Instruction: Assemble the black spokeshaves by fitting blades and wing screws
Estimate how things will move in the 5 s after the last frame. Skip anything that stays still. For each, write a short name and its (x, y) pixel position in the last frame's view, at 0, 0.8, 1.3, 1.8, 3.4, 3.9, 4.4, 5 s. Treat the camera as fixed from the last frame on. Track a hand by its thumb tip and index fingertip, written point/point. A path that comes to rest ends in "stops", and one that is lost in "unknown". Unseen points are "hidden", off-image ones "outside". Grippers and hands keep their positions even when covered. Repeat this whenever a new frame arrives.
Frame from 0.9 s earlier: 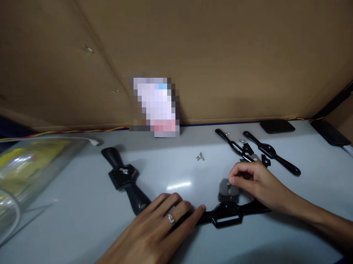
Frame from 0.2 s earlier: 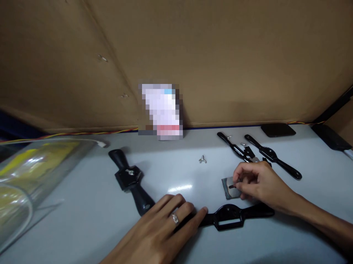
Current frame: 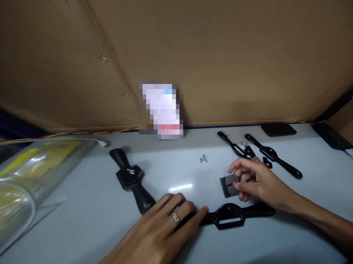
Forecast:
slotted steel blade: (230, 186) (229, 209) (228, 211) (226, 209) stops
black cap plate: hidden hidden hidden hidden hidden hidden (251, 167) (231, 216)
left hand: (180, 219)/(209, 209) (182, 219)/(210, 209) (184, 219)/(210, 210) (194, 225)/(209, 210) unknown
right hand: (232, 189)/(231, 177) (226, 199)/(216, 202) (226, 196)/(213, 199) (229, 175)/(223, 177) (258, 142)/(253, 146) (249, 149)/(247, 145) (247, 159)/(250, 160) (232, 205)/(227, 216)

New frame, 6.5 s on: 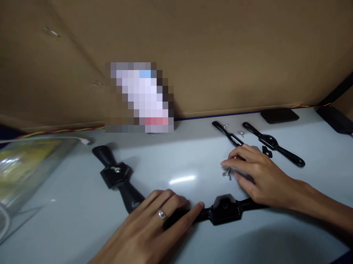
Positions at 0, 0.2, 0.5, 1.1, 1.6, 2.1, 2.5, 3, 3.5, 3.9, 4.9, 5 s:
black spokeshave body: (226, 213) (225, 213) (225, 213) (224, 213) (224, 214) (222, 215) (221, 215) (222, 214) (223, 214) (222, 214) (217, 215) (216, 215)
silver wing screw: (227, 173) (225, 175) (231, 180) (234, 169) (223, 201) (218, 199) (219, 201) (221, 203) (224, 204) (222, 202) (210, 206) (210, 206)
left hand: (174, 218)/(204, 206) (177, 217)/(206, 205) (171, 218)/(205, 205) (169, 218)/(205, 204) (172, 220)/(203, 206) (175, 218)/(203, 206) (175, 217)/(203, 205) (172, 220)/(202, 207) (173, 219)/(204, 207) (170, 222)/(203, 208) (171, 229)/(193, 217) (170, 228)/(192, 216)
right hand: (237, 171)/(221, 168) (232, 176)/(223, 177) (232, 178)/(230, 183) (234, 169)/(232, 173) (224, 197)/(224, 207) (222, 197)/(220, 207) (225, 201)/(221, 212) (221, 200)/(216, 207) (223, 195)/(226, 203) (224, 202)/(233, 219) (228, 200)/(223, 196) (234, 207)/(227, 200)

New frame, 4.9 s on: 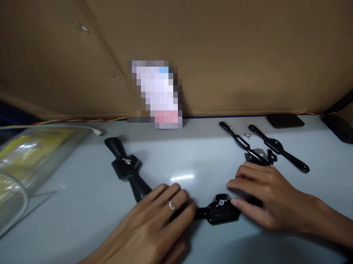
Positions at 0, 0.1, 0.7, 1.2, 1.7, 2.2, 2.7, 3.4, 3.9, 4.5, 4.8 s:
black spokeshave body: (223, 213) (221, 213) (216, 212) stops
silver wing screw: (221, 202) (221, 202) (221, 202) (221, 202) (213, 203) stops
left hand: (178, 223)/(198, 213) (177, 222)/(197, 212) (187, 215)/(204, 207) (176, 217)/(204, 207) (171, 221)/(204, 206) (179, 215)/(209, 195) (185, 213)/(207, 197) (178, 220)/(204, 205) (169, 223)/(204, 205) stops
right hand: (234, 199)/(229, 195) (239, 207)/(232, 200) (236, 207)/(235, 208) (239, 208)/(221, 199) (239, 216)/(214, 211) (238, 211)/(222, 202) (237, 207)/(226, 202) (240, 208)/(230, 210) (244, 215)/(214, 206) (236, 219)/(223, 218) (235, 220)/(211, 212)

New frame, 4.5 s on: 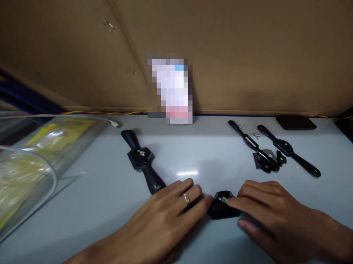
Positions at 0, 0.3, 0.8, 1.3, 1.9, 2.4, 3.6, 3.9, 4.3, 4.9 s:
right hand: (244, 217)/(231, 215) (244, 218)/(220, 207) (242, 207)/(217, 198) (233, 217)/(232, 201) (232, 216)/(240, 208) (248, 211)/(237, 201) (249, 207)/(232, 200) (249, 207)/(232, 199) (250, 207)/(233, 200) (252, 206)/(243, 208)

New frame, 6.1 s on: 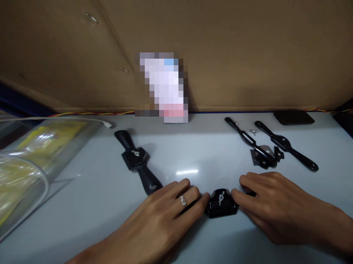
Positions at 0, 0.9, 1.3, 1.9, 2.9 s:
right hand: (250, 202)/(242, 206) (247, 203)/(226, 189) (245, 201)/(223, 193) (237, 202)/(233, 199) (241, 200)/(235, 202)

